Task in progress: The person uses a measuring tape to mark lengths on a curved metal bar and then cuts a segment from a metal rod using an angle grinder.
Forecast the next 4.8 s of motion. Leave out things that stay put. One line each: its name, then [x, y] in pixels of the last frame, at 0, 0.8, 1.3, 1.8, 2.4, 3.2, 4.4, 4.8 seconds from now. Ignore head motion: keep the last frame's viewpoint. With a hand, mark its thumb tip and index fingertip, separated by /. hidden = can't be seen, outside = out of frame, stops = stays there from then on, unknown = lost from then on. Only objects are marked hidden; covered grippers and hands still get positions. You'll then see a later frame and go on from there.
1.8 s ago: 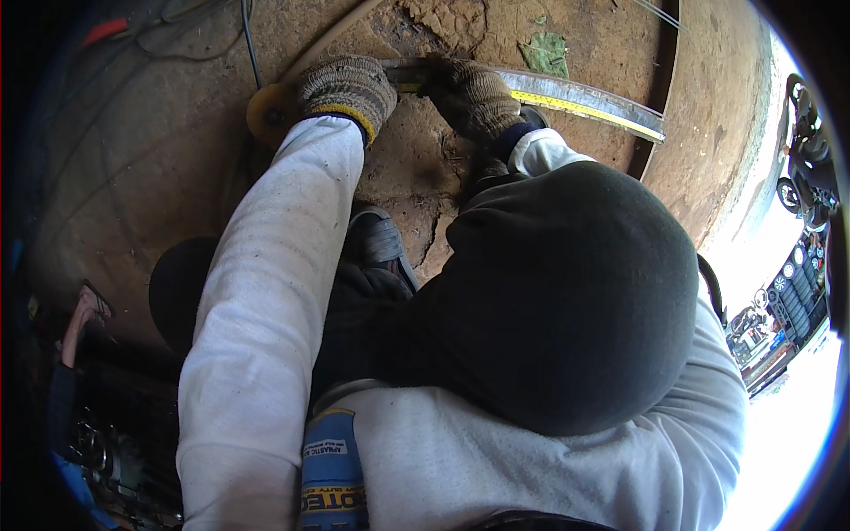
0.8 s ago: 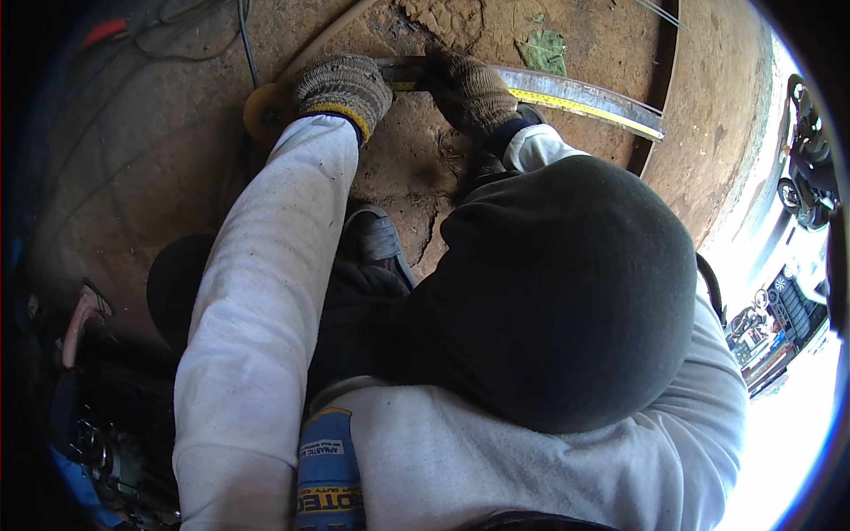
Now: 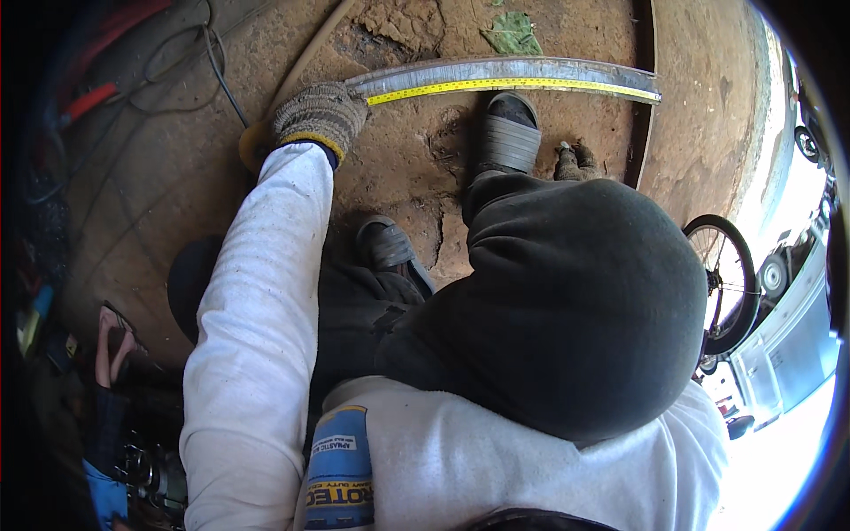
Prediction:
curved metal bar with thin attached rod: [485, 69] [485, 69] [485, 69] [485, 69] [485, 69] [495, 76] [482, 81] [501, 77]
yellow angle grinder: [255, 151] [255, 151] [255, 151] [255, 151] [255, 151] hidden [275, 200] [279, 115]
black and yellow tape measure: [372, 101] [405, 139] hidden hidden [395, 148] stops
left hand: [361, 97]/[340, 91] [406, 153]/[391, 143] [454, 163]/[442, 123] [423, 141]/[417, 131] [274, 97]/[268, 63] [355, 101]/[367, 35] [285, 216]/[256, 210] [313, 163]/[281, 106]
right hand: [574, 145]/[574, 144] [620, 110]/[603, 108] [521, 137]/[510, 141] [548, 132]/[544, 126] [565, 114]/[563, 113] [544, 97]/[576, 40] [554, 75]/[576, 39] [549, 155]/[547, 95]

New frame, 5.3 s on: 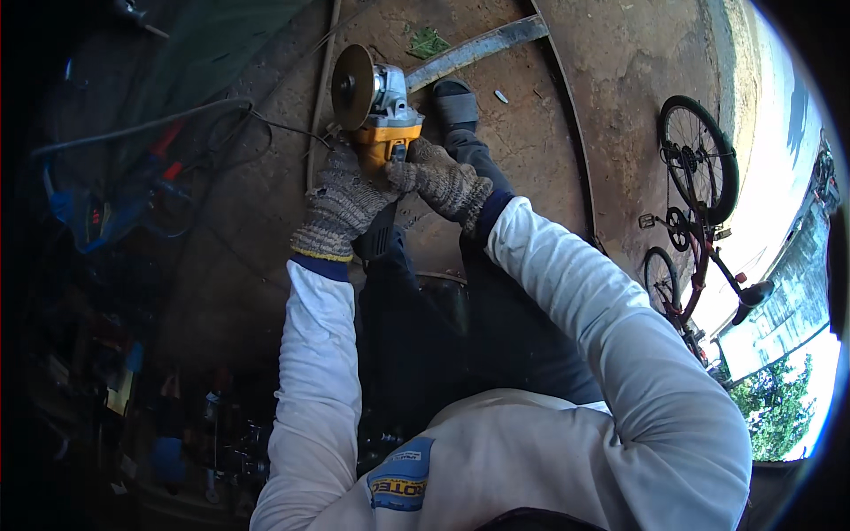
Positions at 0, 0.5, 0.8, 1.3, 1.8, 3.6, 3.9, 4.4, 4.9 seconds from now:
curved metal bar with thin attached rod: [454, 58] [454, 58] [454, 58] [454, 58] [454, 58] [436, 55] stops
yellow angle grinder: [381, 149] [354, 217] [360, 252] [395, 155] [413, 93] [434, 123] [430, 124] stops
left hand: [402, 183]/[364, 129] [387, 274]/[370, 245] [377, 300]/[360, 264] [406, 222]/[378, 178] [420, 151]/[397, 118] [349, 131]/[335, 109] stops
right hand: [380, 175]/[378, 150] [345, 227]/[348, 208] [360, 262]/[354, 234] [401, 160]/[382, 152] [422, 91]/[405, 86] [423, 149]/[436, 118] [419, 150]/[431, 120] stops

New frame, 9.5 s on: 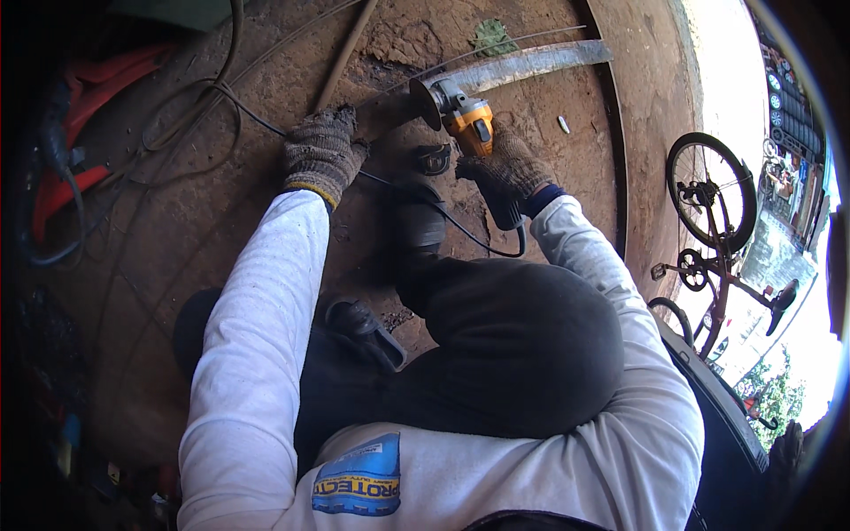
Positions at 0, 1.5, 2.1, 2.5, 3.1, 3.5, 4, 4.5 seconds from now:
curved metal bar with thin attached rod: [467, 77] [467, 76] [469, 77] [468, 78] [448, 82] [460, 78] [460, 78] [468, 73]
yellow angle grinder: [474, 133] [469, 124] [474, 135] [469, 127] [498, 141] [525, 145] [556, 144] [548, 149]
left hand: [359, 142]/[344, 110] [360, 143]/[342, 109] [362, 140]/[344, 110] [361, 142]/[344, 109] [355, 146]/[338, 105] [292, 153]/[288, 140] [284, 157]/[276, 141] [297, 183]/[289, 163]
right hand: [459, 168]/[477, 134] [452, 153]/[471, 119] [460, 168]/[476, 131] [452, 149]/[471, 123] [480, 170]/[482, 169] [508, 163]/[500, 156] [542, 157]/[534, 140] [530, 162]/[525, 153]

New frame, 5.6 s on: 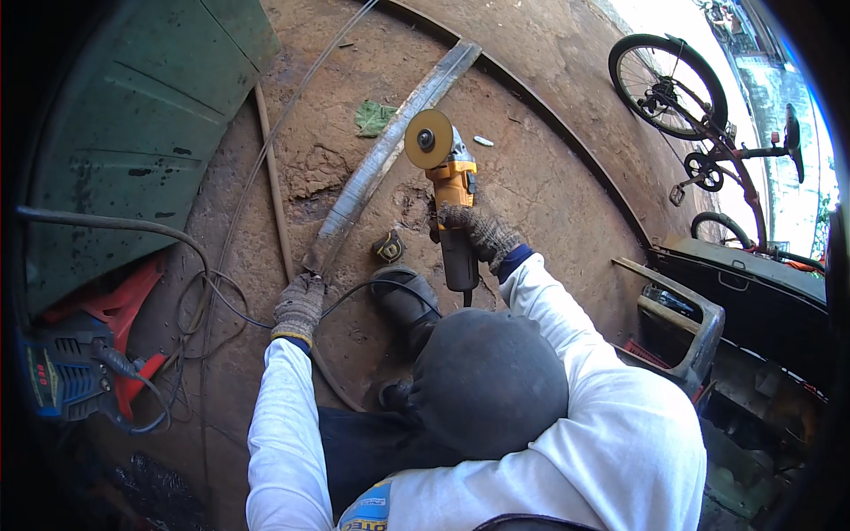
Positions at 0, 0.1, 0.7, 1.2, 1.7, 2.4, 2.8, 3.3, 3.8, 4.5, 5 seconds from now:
yellow angle grinder: [452, 191] [452, 190] [449, 194] [447, 197] [446, 198] [445, 201] [447, 202] [446, 203] [447, 201] [418, 217] [411, 217]
right hand: [441, 211]/[437, 210] [440, 211]/[437, 209] [436, 215]/[435, 213] [435, 220]/[432, 217] [433, 221]/[431, 219] [432, 224]/[433, 221] [435, 227]/[433, 225] [435, 228]/[433, 226] [436, 229]/[438, 223] [422, 252]/[418, 210] [416, 254]/[412, 208]

